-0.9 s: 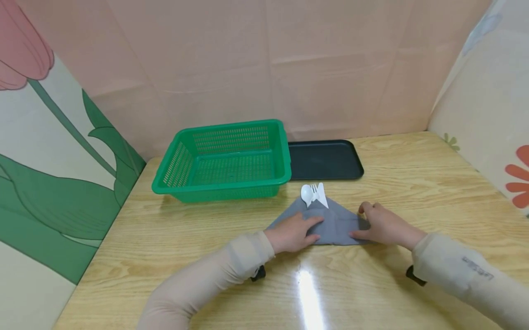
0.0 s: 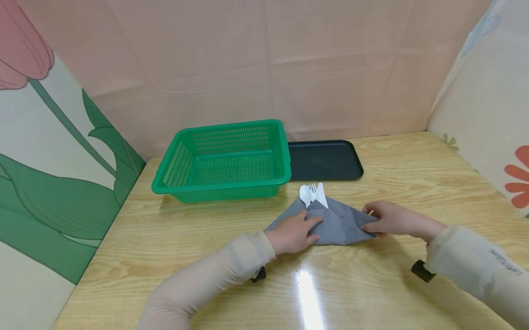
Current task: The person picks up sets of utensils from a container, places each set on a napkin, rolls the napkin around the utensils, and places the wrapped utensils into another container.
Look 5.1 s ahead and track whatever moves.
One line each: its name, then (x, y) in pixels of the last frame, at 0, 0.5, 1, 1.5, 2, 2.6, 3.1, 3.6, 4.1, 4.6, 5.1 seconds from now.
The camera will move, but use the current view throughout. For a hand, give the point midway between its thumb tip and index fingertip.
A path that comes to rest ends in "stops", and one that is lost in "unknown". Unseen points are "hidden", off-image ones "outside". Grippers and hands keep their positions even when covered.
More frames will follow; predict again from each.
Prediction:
gray cloth napkin: (327, 225) (325, 224) (325, 225) (323, 224) (320, 224) (318, 223) (317, 223) stops
left hand: (331, 228) (320, 230) (318, 228) (319, 227) (319, 227) (320, 228) (320, 228) (320, 228) (316, 224) (316, 223) (313, 230)
right hand: (371, 228) (372, 228) (371, 227) (361, 224) (350, 224) (340, 227) (339, 227) (331, 225) (330, 232) (327, 231) (326, 227)

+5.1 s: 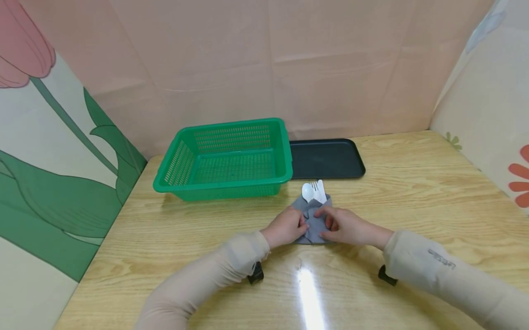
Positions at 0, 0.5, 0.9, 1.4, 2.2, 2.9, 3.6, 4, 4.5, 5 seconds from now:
right hand: (327, 226) (325, 218) (325, 218) (345, 215) (334, 218) (330, 223) (328, 225) stops

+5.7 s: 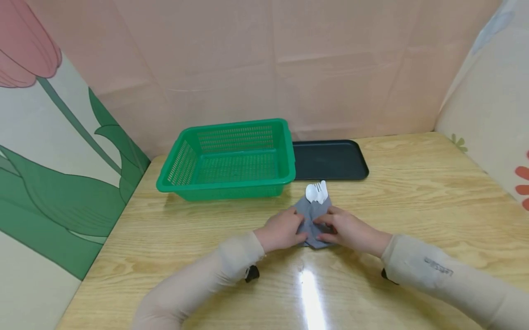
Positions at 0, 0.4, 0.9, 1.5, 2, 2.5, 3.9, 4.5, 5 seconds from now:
gray cloth napkin: (312, 224) (305, 225) (305, 224) (310, 223) (315, 223) (322, 223) (326, 223) stops
left hand: (314, 230) (287, 228) (287, 226) (305, 218) (320, 216) (333, 217) (339, 218) (342, 219) (334, 211)
right hand: (327, 232) (327, 233) (327, 233) (327, 233) (327, 232) (332, 233) (337, 223) stops

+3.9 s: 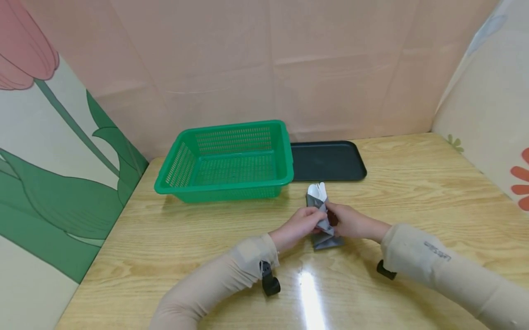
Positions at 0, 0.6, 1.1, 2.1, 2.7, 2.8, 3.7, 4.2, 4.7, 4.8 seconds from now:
left hand: (337, 219) (340, 220) (332, 212) (335, 230) (338, 229) (338, 228) (343, 232) (342, 232) (338, 226) (337, 225)
right hand: (336, 224) (338, 226) (334, 227) (345, 222) (353, 231) (353, 233) (358, 216) (340, 232) stops

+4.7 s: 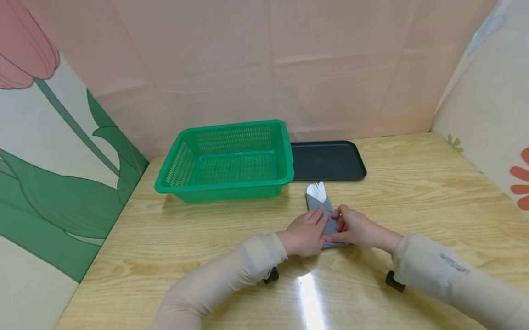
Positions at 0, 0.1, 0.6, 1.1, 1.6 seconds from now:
left hand: (338, 225) (337, 224) (326, 213) (331, 222) (332, 218)

